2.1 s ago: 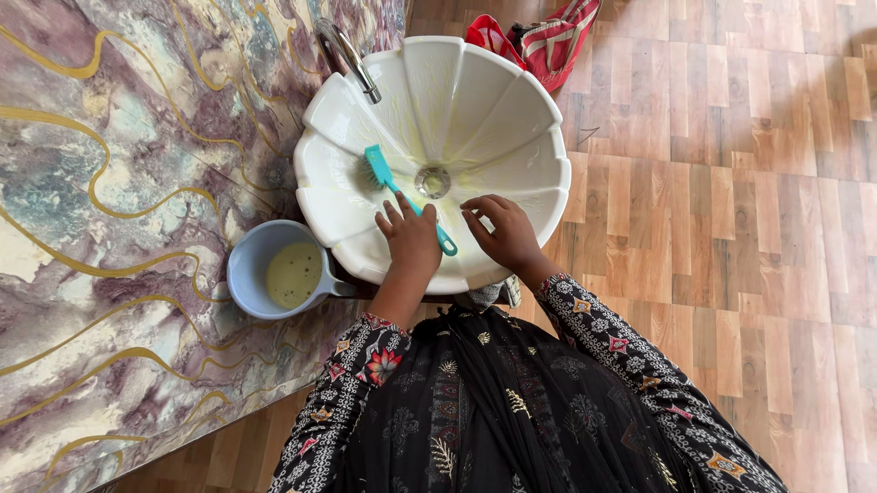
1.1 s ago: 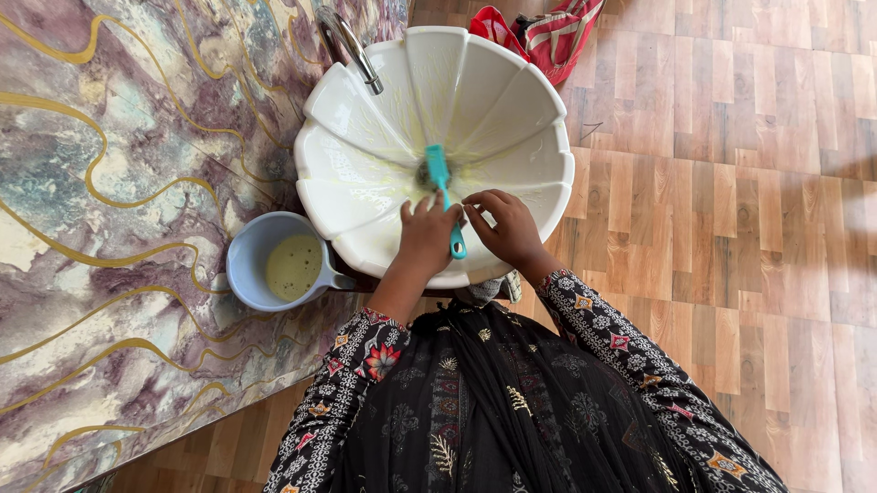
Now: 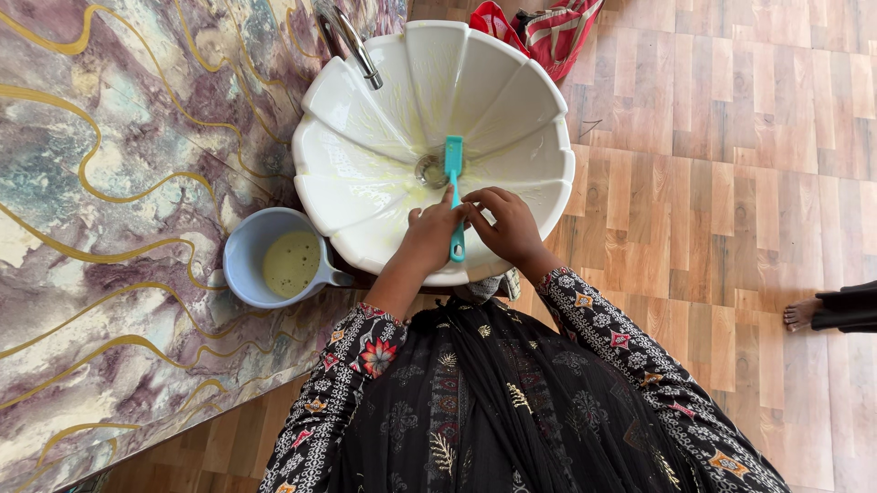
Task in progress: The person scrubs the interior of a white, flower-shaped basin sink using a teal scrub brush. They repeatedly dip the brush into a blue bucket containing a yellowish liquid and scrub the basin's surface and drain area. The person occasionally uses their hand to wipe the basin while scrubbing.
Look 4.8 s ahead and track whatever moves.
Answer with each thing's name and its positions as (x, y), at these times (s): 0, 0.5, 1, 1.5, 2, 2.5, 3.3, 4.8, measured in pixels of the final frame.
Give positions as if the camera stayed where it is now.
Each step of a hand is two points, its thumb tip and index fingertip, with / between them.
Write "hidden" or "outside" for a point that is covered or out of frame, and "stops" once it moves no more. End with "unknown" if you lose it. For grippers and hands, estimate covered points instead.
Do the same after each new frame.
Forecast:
teal scrub brush: (455, 196) (441, 191) (419, 187) (452, 196) (451, 195) (430, 190) (449, 180) (437, 157)
left hand: (448, 234)/(460, 217) (445, 231)/(452, 208) (441, 220)/(442, 209) (453, 230)/(460, 216) (451, 231)/(459, 211) (449, 220)/(449, 211) (462, 223)/(441, 174) (455, 214)/(445, 215)
right hand: (468, 208)/(468, 203) (468, 208)/(468, 203) (468, 208)/(469, 204) (466, 208)/(468, 204) (467, 209)/(468, 205) (468, 208)/(468, 204) (459, 218)/(464, 196) (456, 192)/(456, 174)

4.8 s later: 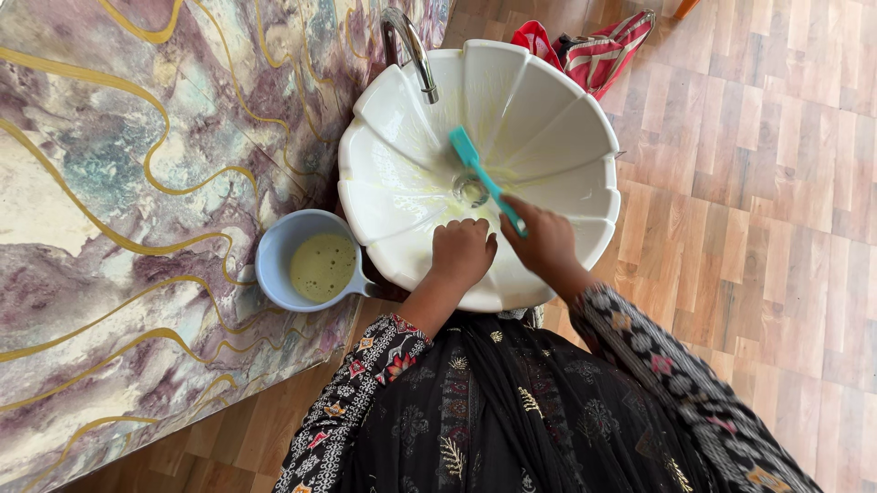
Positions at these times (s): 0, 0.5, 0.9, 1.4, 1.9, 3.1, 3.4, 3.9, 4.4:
teal scrub brush: (486, 181) (494, 204) (485, 157) (458, 152) (486, 200) (496, 188) (492, 193) (478, 159) (476, 123)
right hand: (502, 218)/(503, 199) (511, 243)/(509, 222) (501, 192)/(501, 171) (506, 178)/(509, 185) (476, 218)/(491, 205) (523, 226)/(516, 193) (513, 231)/(509, 201) (500, 200)/(494, 169) (497, 164)/(493, 137)

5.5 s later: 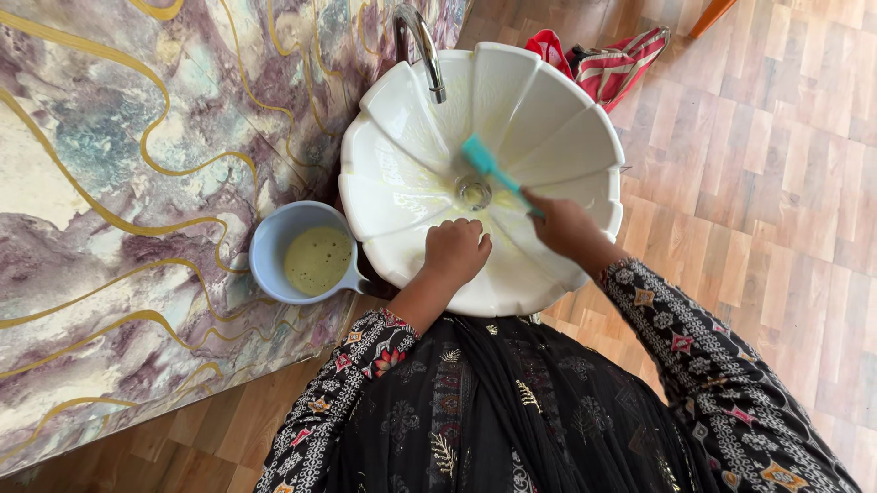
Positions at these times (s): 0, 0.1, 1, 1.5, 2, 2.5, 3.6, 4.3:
teal scrub brush: (504, 179) (503, 183) (539, 131) (498, 194) (561, 141) (527, 173) (513, 197) (519, 219)
right hand: (532, 216)/(522, 188) (533, 214)/(523, 187) (559, 181)/(557, 152) (528, 233)/(516, 205) (579, 189)/(578, 158) (545, 210)/(538, 182) (548, 226)/(541, 198) (557, 252)/(546, 221)

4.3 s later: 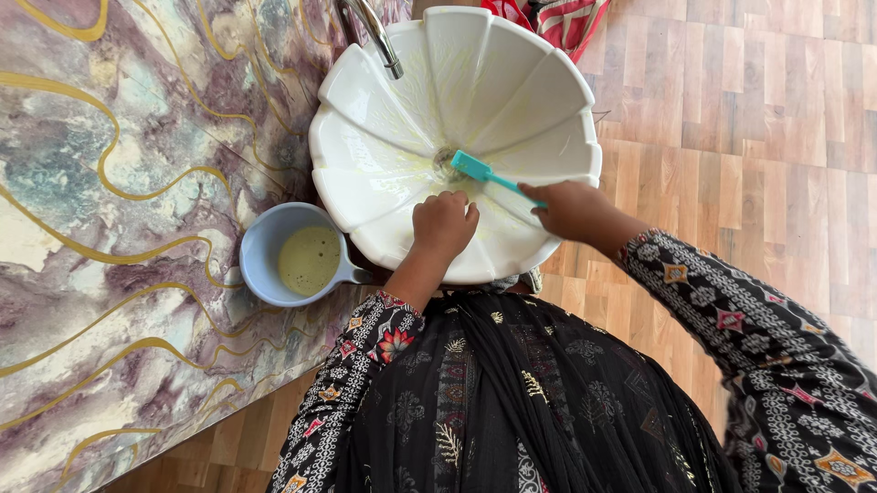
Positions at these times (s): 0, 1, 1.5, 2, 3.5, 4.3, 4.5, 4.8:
teal scrub brush: (499, 179) (452, 193) (477, 194) (520, 181) (480, 179) (486, 190) (443, 181) (454, 220)
left hand: (474, 207)/(462, 209) (458, 202)/(453, 197) (475, 217)/(469, 198) (508, 213)/(504, 194) (475, 209)/(472, 185) (471, 215)/(470, 211) (439, 202)/(432, 183) (438, 235)/(440, 234)
right hand: (542, 204)/(526, 176) (554, 171)/(554, 154) (572, 170)/(576, 152) (572, 172)/(587, 150) (562, 174)/(583, 152) (540, 180)/(546, 164) stops

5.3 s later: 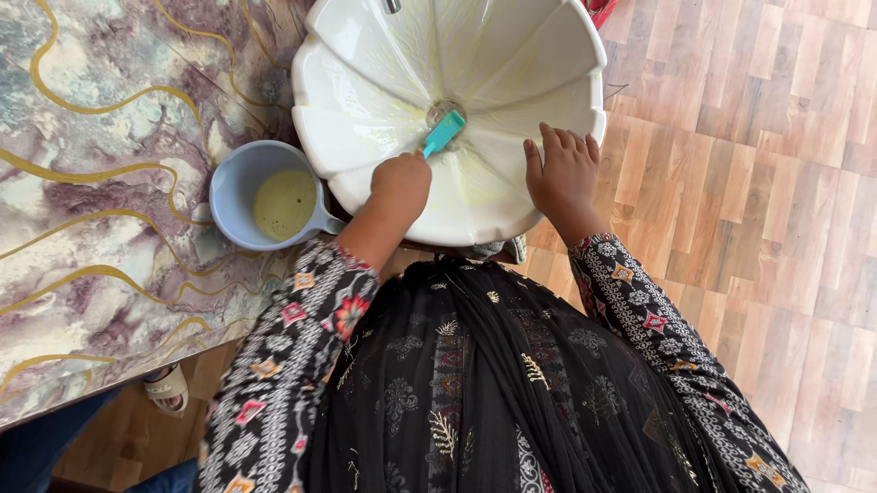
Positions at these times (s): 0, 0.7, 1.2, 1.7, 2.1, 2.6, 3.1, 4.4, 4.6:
teal scrub brush: (428, 149) (468, 214) (453, 209) (449, 160) (477, 151) (486, 129) (494, 71) (479, 86) (453, 139)
left hand: (419, 176)/(420, 160) (437, 229)/(445, 220) (426, 231)/(429, 229) (441, 183)/(438, 181) (461, 170)/(459, 167) (467, 154)/(472, 133) (474, 105)/(479, 77) (469, 115)/(464, 111) (444, 166)/(441, 166)
right hand: (530, 143)/(544, 125) (533, 143)/(541, 129) (536, 135)/(537, 124) (577, 126)/(549, 113) (568, 124)/(552, 109) (561, 128)/(559, 104) (551, 129)/(552, 106) stops

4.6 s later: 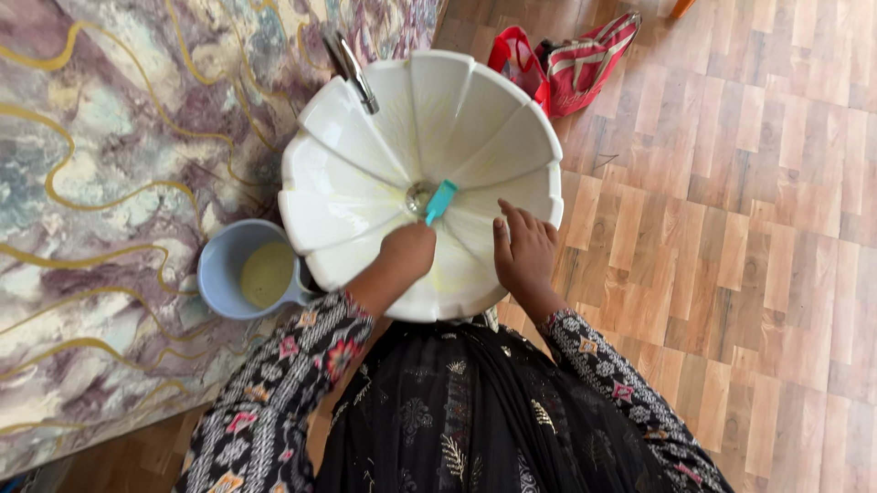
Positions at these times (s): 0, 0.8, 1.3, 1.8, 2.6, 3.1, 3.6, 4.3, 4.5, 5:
teal scrub brush: (430, 218) (395, 119) (367, 125) (380, 121) (370, 210) (357, 164) (343, 138) (425, 184) (359, 187) (421, 218)
left hand: (421, 242)/(420, 241) (390, 159)/(383, 129) (378, 162)/(360, 141) (388, 166)/(373, 137) (394, 235)/(369, 224) (388, 198)/(358, 181) (364, 182)/(341, 159) (443, 203)/(419, 193) (387, 209)/(361, 203) (439, 241)/(412, 231)
right hand: (500, 220)/(502, 201) (497, 222)/(497, 207) (491, 226)/(492, 210) (499, 189)/(497, 167) (507, 186)/(511, 194) (502, 172)/(506, 189) (496, 163)/(500, 182) (498, 185)/(503, 201) (510, 184)/(518, 201) (505, 181)/(513, 201)

